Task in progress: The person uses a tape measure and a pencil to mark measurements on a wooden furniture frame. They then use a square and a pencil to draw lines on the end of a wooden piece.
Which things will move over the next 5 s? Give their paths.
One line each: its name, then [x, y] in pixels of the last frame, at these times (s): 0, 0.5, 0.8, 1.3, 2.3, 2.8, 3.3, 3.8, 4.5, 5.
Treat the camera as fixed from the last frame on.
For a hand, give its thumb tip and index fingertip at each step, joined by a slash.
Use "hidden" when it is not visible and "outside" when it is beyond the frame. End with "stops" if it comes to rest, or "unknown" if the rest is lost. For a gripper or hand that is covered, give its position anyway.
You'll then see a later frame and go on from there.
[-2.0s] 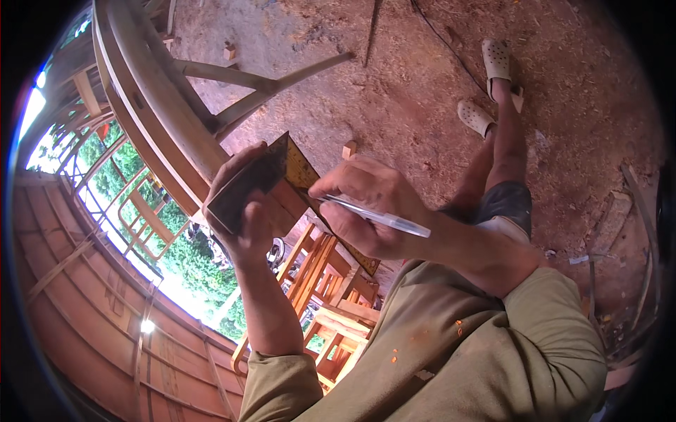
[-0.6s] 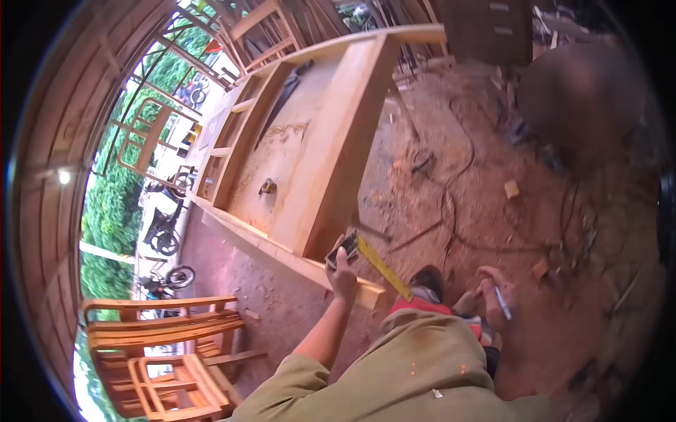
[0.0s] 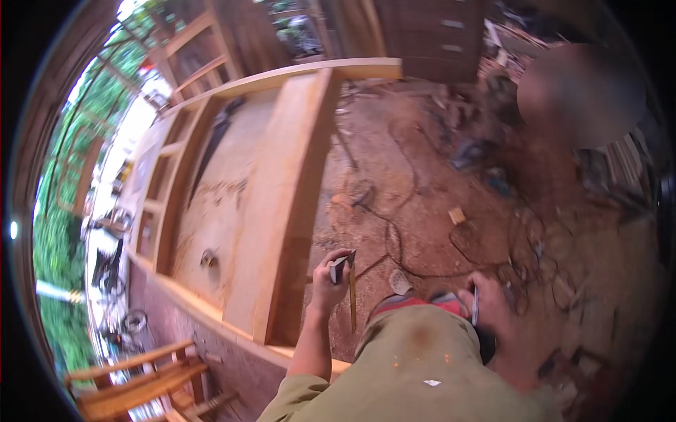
try square with yellow blade and black handle: [351, 277] [370, 217] [360, 163] [346, 106] [391, 75] stops
clear white ballpoint pen: [474, 305] [492, 242] [465, 167] [439, 142] [395, 104] [397, 102] [396, 102] [419, 89] [413, 86] [414, 88]
left hand: [346, 264]/[348, 256] [366, 201]/[371, 193] [354, 155]/[360, 146] [349, 108]/[346, 101] [386, 60]/[384, 59] stops
right hand: [464, 293]/[470, 289] [483, 221]/[482, 226] [454, 152]/[455, 151] [370, 83]/[365, 70] [389, 87]/[380, 90] [389, 84]/[380, 87] [392, 86]/[383, 91] [411, 76]/[406, 77] [402, 72]/[401, 74] [402, 74]/[404, 78]

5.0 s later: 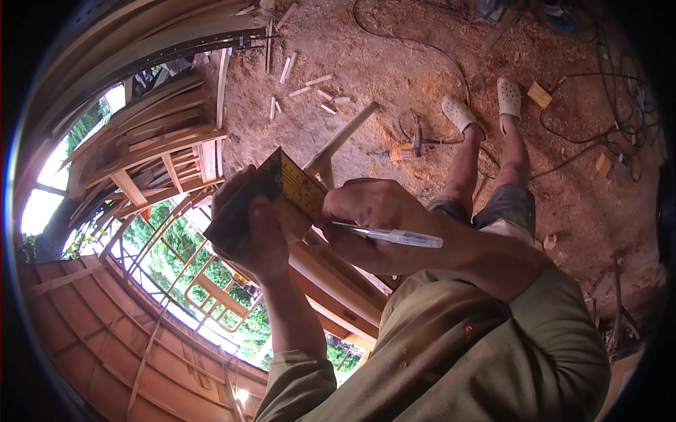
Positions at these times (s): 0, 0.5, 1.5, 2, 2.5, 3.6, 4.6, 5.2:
try square with yellow blade and black handle: [298, 187] [291, 180] [300, 188] [308, 183] [313, 179] [306, 176] stops
clear white ballpoint pen: [388, 235] [367, 213] [391, 237] [417, 183] [439, 172] [385, 224] [383, 226] [383, 230]
left hand: [260, 202]/[250, 175] [258, 201]/[251, 176] [261, 199]/[246, 175] [267, 186]/[260, 166] [270, 183]/[256, 155] [259, 180]/[258, 158] [262, 181]/[254, 157] [266, 180]/[256, 159]
right hand: [330, 234]/[342, 223] [315, 214]/[318, 207] [337, 233]/[342, 225] [367, 182]/[353, 163] [399, 172]/[380, 148] [350, 225]/[341, 201] [345, 224]/[340, 206] [347, 222]/[351, 214]

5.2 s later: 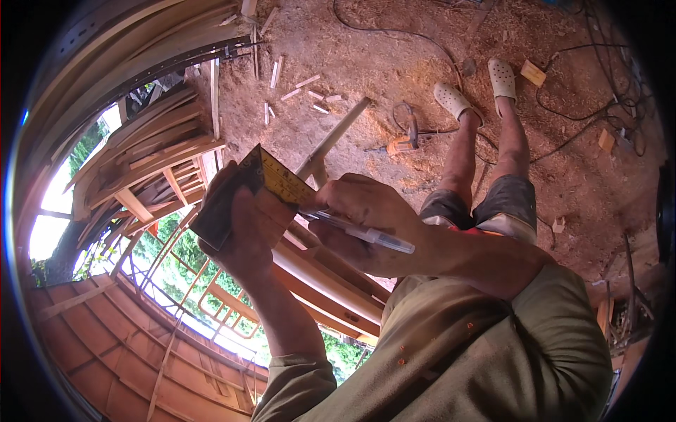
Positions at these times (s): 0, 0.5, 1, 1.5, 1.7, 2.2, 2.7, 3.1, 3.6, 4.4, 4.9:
try square with yellow blade and black handle: [281, 180] [281, 180] [280, 180] [280, 180] [279, 178] [273, 173] [269, 169] [279, 178] [282, 179] [283, 181] [293, 175]
clear white ballpoint pen: [359, 232] [359, 234] [362, 217] [360, 218] [353, 228] [340, 213] [334, 195] [355, 206] [370, 218] [373, 229] [365, 194]
left hand: [239, 189]/[231, 169] [240, 191]/[231, 169] [235, 196]/[230, 166] [233, 193]/[232, 170] [237, 192]/[234, 171] [237, 195]/[233, 172] [240, 198]/[233, 172] [240, 195]/[232, 170] [241, 193]/[232, 171] [241, 195]/[232, 172] [248, 177]/[236, 157]
right hand: [322, 226]/[322, 218] [319, 228]/[310, 215] [321, 221]/[323, 215] [320, 222]/[322, 215] [312, 222]/[316, 213] [297, 209]/[296, 202] [292, 200]/[294, 192] [312, 211]/[311, 201] [323, 219]/[331, 214] [325, 230]/[333, 222] [323, 217]/[335, 205]

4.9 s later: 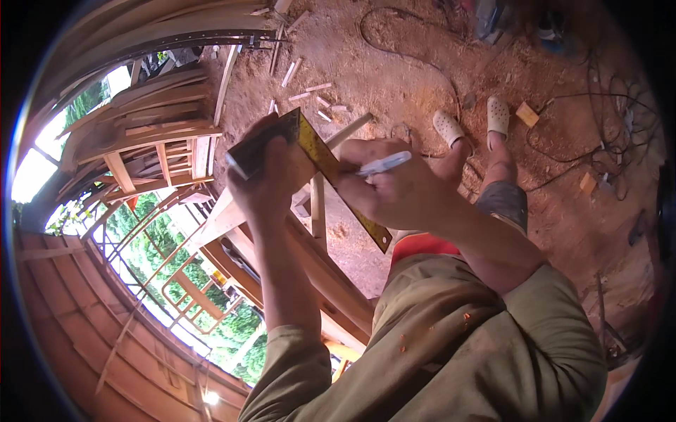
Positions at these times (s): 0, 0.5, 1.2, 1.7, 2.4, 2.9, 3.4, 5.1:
try square with yellow blade and black handle: [315, 148] [260, 196] hidden hidden hidden hidden hidden hidden
clear white ballpoint pen: [380, 166] [555, 242] hidden hidden hidden hidden hidden hidden
left hand: [277, 139]/[268, 121] [235, 231]/[229, 216] [284, 253]/[290, 255] [294, 181]/[292, 182] outside [571, 63]/[562, 58] [616, 70]/[609, 63] unknown
right hand: [343, 178]/[353, 172] [485, 216]/[451, 171] [444, 274]/[450, 248] [595, 259]/[592, 258] [640, 249]/[636, 245] [526, 271]/[519, 262] [573, 276]/[563, 259] [590, 312]/[585, 301]

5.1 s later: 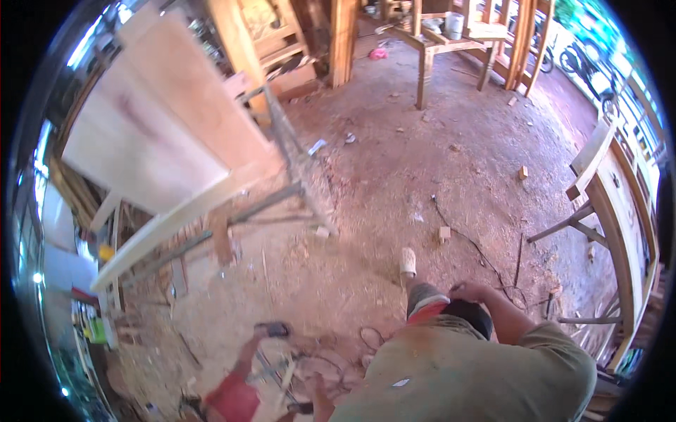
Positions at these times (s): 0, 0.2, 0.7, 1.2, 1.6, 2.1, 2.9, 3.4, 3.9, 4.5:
flat steel ruler: hidden hidden [234, 197] [234, 197] [234, 197] [234, 197] [234, 197] [234, 197] [249, 172] hidden
left hand: [316, 368]/[312, 366] [343, 321]/[343, 323] [339, 208]/[334, 213] [304, 135]/[303, 139] [303, 72]/[304, 82] [250, 68]/[254, 70] [187, 145]/[181, 150] [184, 148]/[179, 149] [184, 148]/[181, 147] [200, 115]/[199, 117]
right hand: [447, 297]/[451, 295] [450, 263]/[453, 263] [438, 170]/[439, 170] [420, 122]/[419, 125] [329, 57]/[330, 59] [257, 64]/[256, 68] [216, 152]/[217, 154] [234, 193]/[236, 194] [252, 163]/[255, 164] [203, 146]/[203, 147]

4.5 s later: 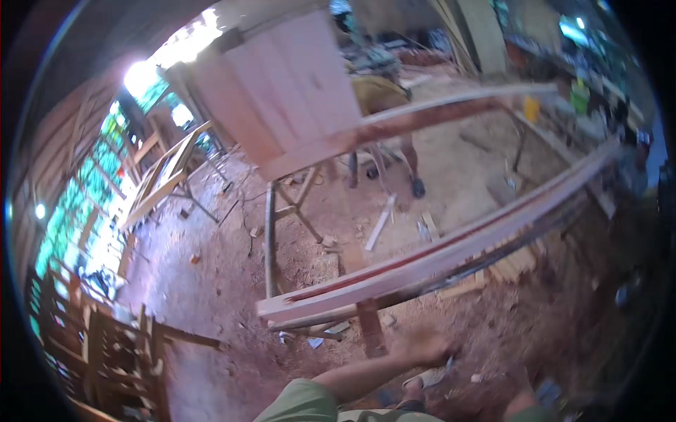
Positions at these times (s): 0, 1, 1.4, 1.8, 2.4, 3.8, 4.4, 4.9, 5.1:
clear white ballpoint pen: hidden hidden hidden hidden hidden [198, 157] [171, 179] hidden hidden
flat steel ruler: hidden [204, 385] [210, 399] [202, 358] [176, 256] [181, 173] [181, 190] [194, 221] [220, 228]
left hand: [444, 356]/[444, 352] [219, 383]/[223, 385] [225, 402]/[228, 404] [214, 360]/[217, 363] [181, 263]/[182, 265] [186, 177]/[191, 177] [189, 193]/[191, 192] [197, 228]/[198, 227] [226, 234]/[227, 234]
right hand: [501, 367]/[502, 367] [231, 397]/[238, 395] [138, 223]/[138, 219] unknown

